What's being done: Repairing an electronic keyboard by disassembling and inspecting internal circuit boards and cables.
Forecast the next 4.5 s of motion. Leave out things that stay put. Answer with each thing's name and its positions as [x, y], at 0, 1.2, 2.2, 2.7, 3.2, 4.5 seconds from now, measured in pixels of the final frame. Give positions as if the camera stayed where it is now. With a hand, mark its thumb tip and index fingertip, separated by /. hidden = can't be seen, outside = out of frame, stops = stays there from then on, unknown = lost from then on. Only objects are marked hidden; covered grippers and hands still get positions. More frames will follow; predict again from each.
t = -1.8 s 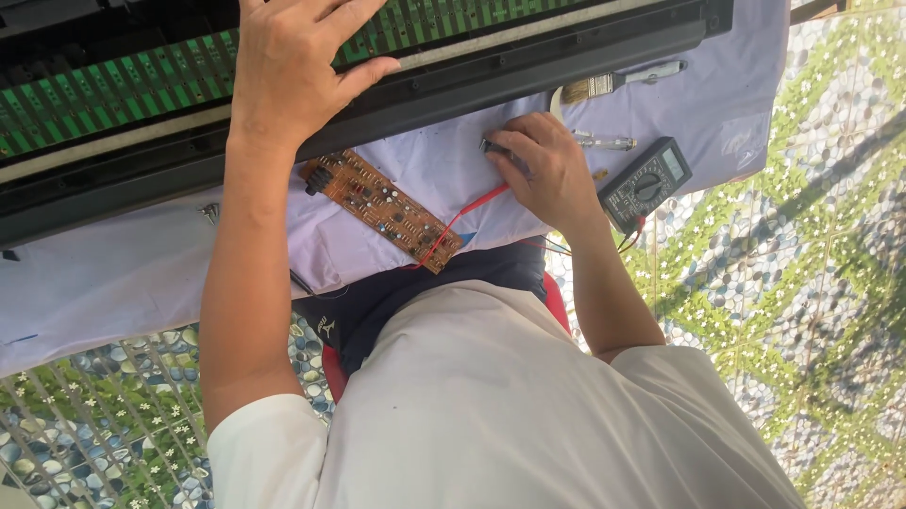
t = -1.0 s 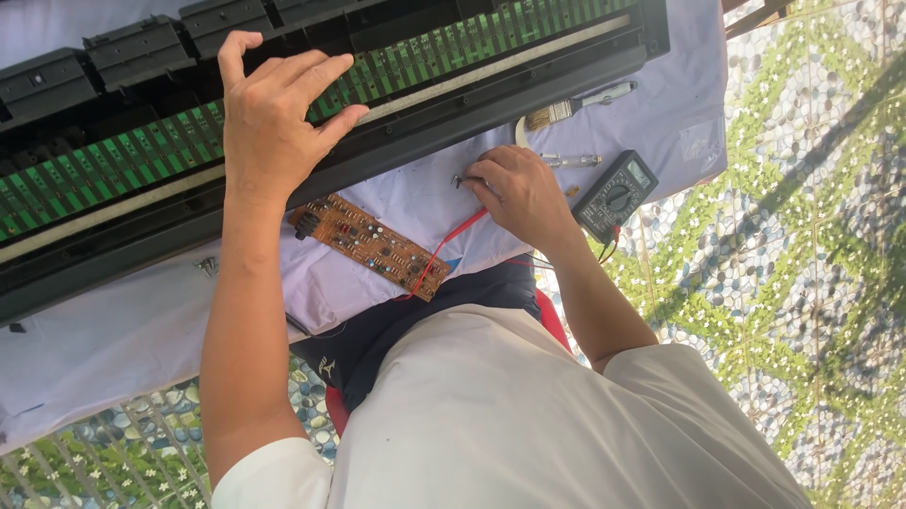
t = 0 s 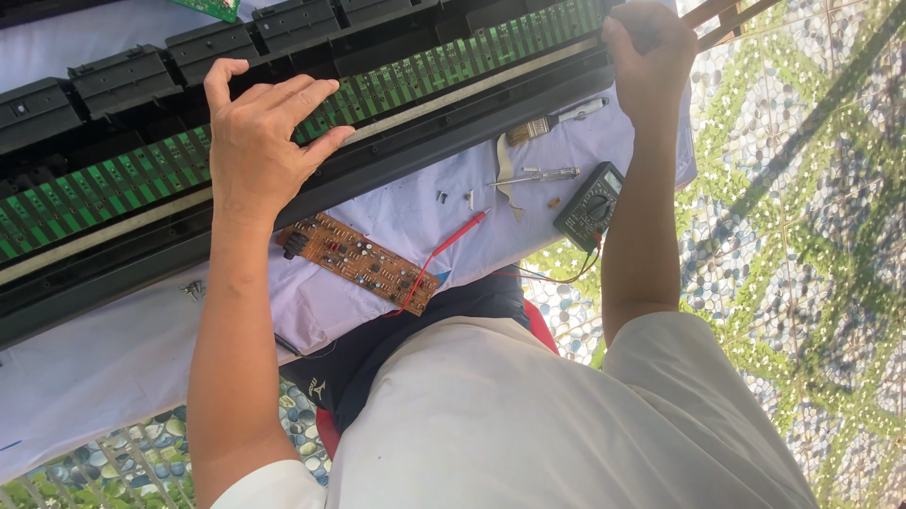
small metal screw: hidden [494, 52] [485, 56] [427, 85] [442, 78] hidden
right hand: [611, 24]/[608, 18] [497, 53]/[497, 53] [484, 55]/[493, 58] [431, 87]/[432, 80] [449, 77]/[451, 73] outside/[636, 30]

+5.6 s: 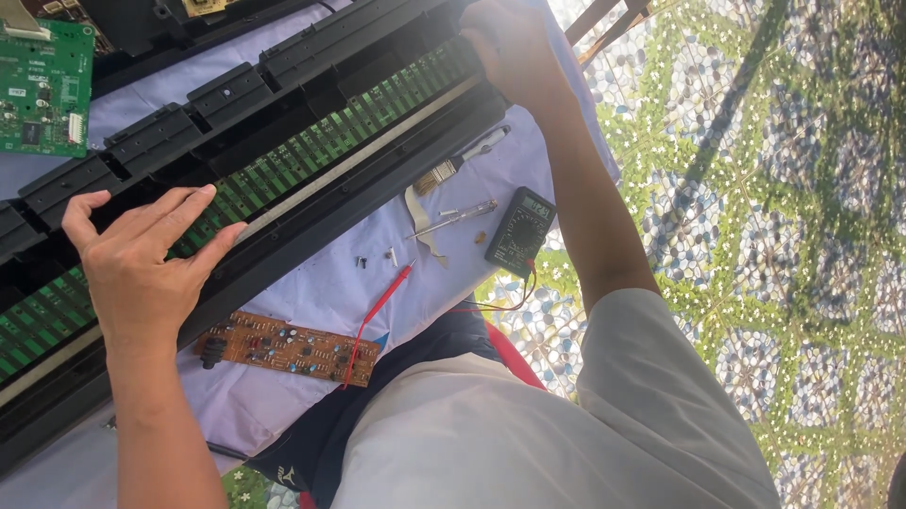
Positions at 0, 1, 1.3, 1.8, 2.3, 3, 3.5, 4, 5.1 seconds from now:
left hand: [238, 217]/[209, 194] [240, 217]/[208, 192] [239, 218]/[204, 193] [238, 217]/[202, 194] [236, 218]/[202, 192] [238, 218]/[204, 193] [240, 216]/[217, 192] [223, 237]/[199, 201] [238, 231]/[213, 199]
right hand: [472, 23]/[468, 33] [463, 22]/[470, 34] [455, 23]/[475, 39] [462, 18]/[477, 31] [468, 21]/[489, 49] [472, 19]/[494, 45] [491, 10]/[480, 6] [491, 15]/[479, 11] [475, 29]/[474, 20]

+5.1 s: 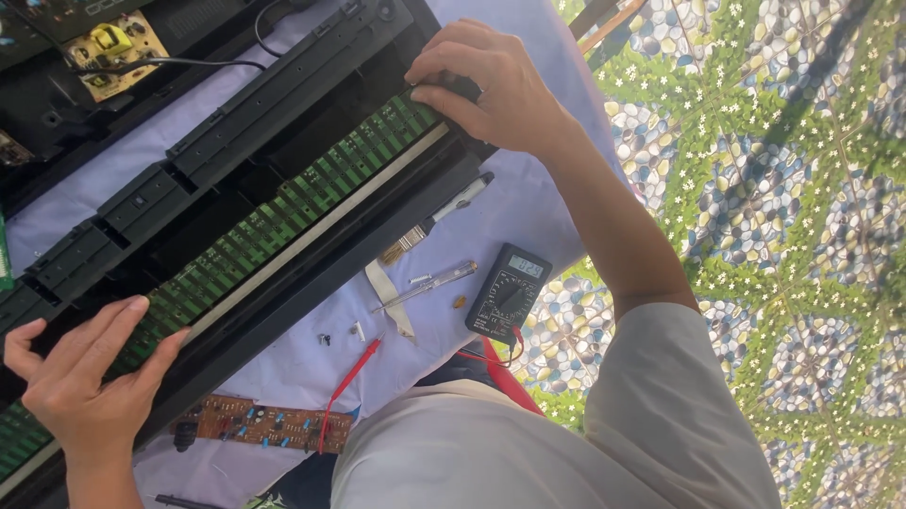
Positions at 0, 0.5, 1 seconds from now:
left hand: [181, 326]/[147, 303] [186, 302]/[143, 292] [188, 310]/[145, 303]

